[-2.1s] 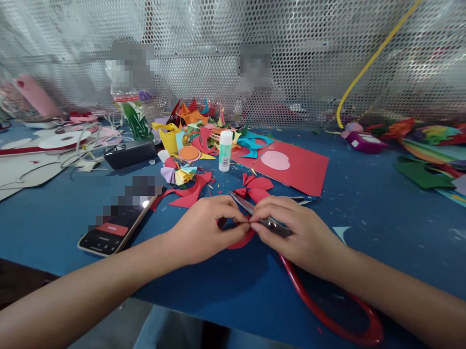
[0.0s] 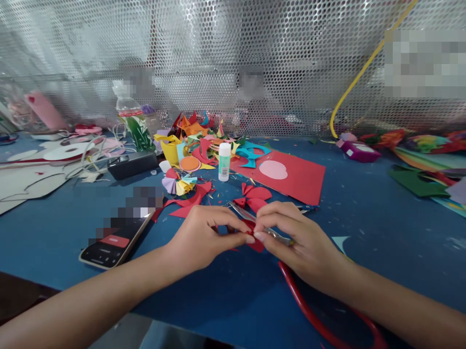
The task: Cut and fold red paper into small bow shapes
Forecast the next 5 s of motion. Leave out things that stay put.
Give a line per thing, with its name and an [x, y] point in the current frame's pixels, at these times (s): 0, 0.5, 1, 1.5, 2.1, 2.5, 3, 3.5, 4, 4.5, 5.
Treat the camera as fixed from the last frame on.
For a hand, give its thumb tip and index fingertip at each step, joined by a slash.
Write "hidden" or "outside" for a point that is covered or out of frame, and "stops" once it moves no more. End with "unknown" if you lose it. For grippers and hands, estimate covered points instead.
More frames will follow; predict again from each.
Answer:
small pleated red paper piece: [253, 237] [255, 237] [255, 244] [256, 226] [243, 273] [243, 270] [243, 271] [245, 270] [243, 269] [245, 243] [249, 239]
left hand: [253, 238]/[253, 234] [256, 240]/[254, 236] [256, 241]/[254, 242] [254, 225]/[249, 214] [244, 259]/[252, 232] [236, 258]/[244, 259] [238, 259]/[246, 264] [237, 261]/[245, 270] [246, 253]/[242, 261] [247, 235]/[252, 241] [248, 234]/[253, 239]
right hand: [258, 232]/[257, 237] [259, 231]/[260, 237] [257, 234]/[258, 242] [265, 224]/[264, 232] [251, 253]/[249, 255] [252, 257]/[245, 261] [253, 259]/[248, 264] unknown

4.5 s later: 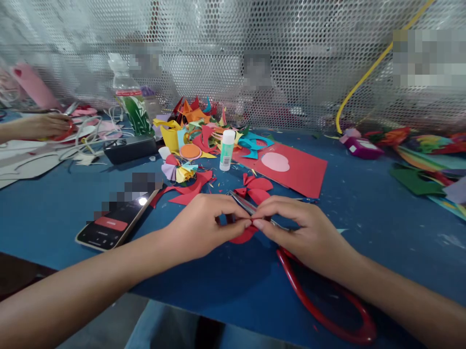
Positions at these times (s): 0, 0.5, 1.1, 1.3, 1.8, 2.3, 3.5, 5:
small pleated red paper piece: [245, 231] [250, 226] [257, 223] [254, 223] [254, 218] [255, 224] [254, 227] [251, 227]
left hand: [248, 223]/[252, 228] [250, 222]/[254, 227] [249, 228]/[256, 225] [248, 227]/[252, 229] [247, 226]/[252, 222] [248, 227]/[254, 225] [248, 221]/[258, 218] [242, 219]/[255, 213]
right hand: [258, 221]/[253, 224] [259, 220]/[255, 224] [260, 222]/[260, 226] [259, 223]/[260, 228] [260, 220]/[258, 219] [260, 219]/[259, 224] stops

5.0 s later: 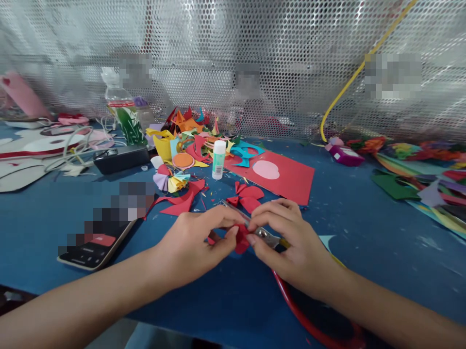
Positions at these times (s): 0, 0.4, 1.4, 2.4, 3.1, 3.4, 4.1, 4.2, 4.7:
small pleated red paper piece: [242, 238] [244, 239] [243, 243] [248, 212] stops
left hand: [233, 230]/[245, 225] [235, 236]/[252, 226] [236, 238]/[245, 238] [229, 234]/[227, 236] [210, 276]/[220, 278] unknown
right hand: [251, 232]/[250, 235] [252, 230]/[254, 238] [247, 236]/[245, 242] [251, 221]/[252, 226] stops

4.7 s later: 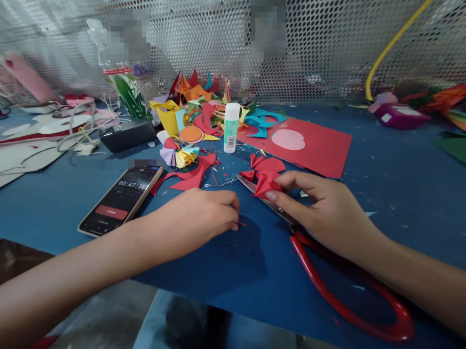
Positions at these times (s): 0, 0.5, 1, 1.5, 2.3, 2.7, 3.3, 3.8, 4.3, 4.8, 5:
small pleated red paper piece: [267, 184] [266, 184] [267, 184] [267, 185] [267, 185] [266, 184] [266, 182] [274, 176] [264, 201] [246, 241] [246, 241]
left hand: [234, 222]/[233, 230] [231, 226]/[237, 235] [230, 231]/[229, 234] [230, 228]/[230, 233] [233, 230]/[231, 229] [228, 228]/[230, 234] [209, 137]/[203, 142] [271, 180]/[268, 157] [264, 198]/[266, 198] [244, 229]/[246, 234] [242, 229]/[246, 233]
right hand: [269, 191]/[269, 198] [267, 191]/[269, 198] [269, 193]/[270, 198] [270, 193]/[270, 198] [269, 194]/[270, 198] [268, 193]/[270, 200] [268, 191]/[271, 199] [276, 190]/[281, 168] [268, 194]/[265, 193] [258, 224]/[253, 232] [258, 223]/[250, 230]

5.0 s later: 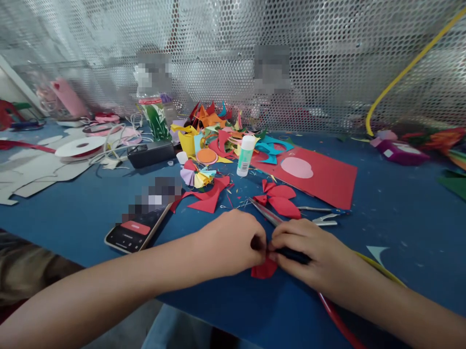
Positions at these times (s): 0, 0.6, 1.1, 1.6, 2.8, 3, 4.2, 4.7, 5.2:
small pleated red paper piece: [265, 266] [266, 266] [266, 265] [266, 264] [281, 237] [287, 221] [292, 233] stops
left hand: [261, 253]/[264, 257] [263, 254]/[256, 258] [256, 259]/[256, 266] [258, 254]/[261, 260] [287, 227]/[288, 235] [287, 221]/[287, 219] [294, 230]/[301, 225] [290, 225]/[295, 226] [290, 226]/[295, 228]
right hand: [276, 248]/[269, 254] [276, 249]/[269, 257] [281, 254]/[274, 265] [279, 247]/[273, 249] [294, 225]/[288, 225] [293, 218]/[289, 223] [296, 228]/[295, 227] stops

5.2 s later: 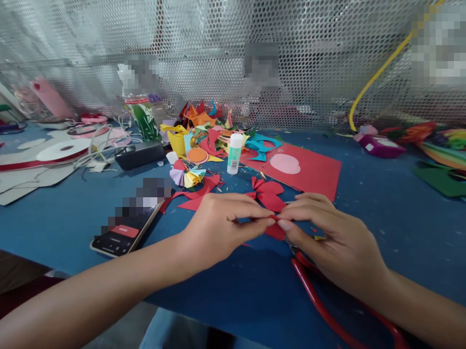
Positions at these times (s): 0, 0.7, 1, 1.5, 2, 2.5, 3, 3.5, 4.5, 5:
small pleated red paper piece: [276, 228] [279, 228] [278, 226] [273, 225] [270, 225] [277, 225] [269, 226] [270, 225] [281, 217] [282, 218]
left hand: [273, 222]/[277, 224] [282, 224]/[277, 223] [273, 222]/[276, 228] [274, 225]/[270, 225] [277, 235]/[263, 229] [272, 221]/[275, 221] [273, 231]/[269, 225] [274, 233]/[268, 222] [281, 233]/[277, 220] [282, 239]/[280, 203]
right hand: [279, 222]/[278, 223] [282, 222]/[283, 228] [280, 218]/[282, 225] [278, 223]/[278, 227] [278, 226]/[278, 234] [282, 216]/[280, 221] [275, 224]/[274, 232] [277, 226]/[277, 231] [284, 222]/[285, 223] [286, 224]/[287, 227]

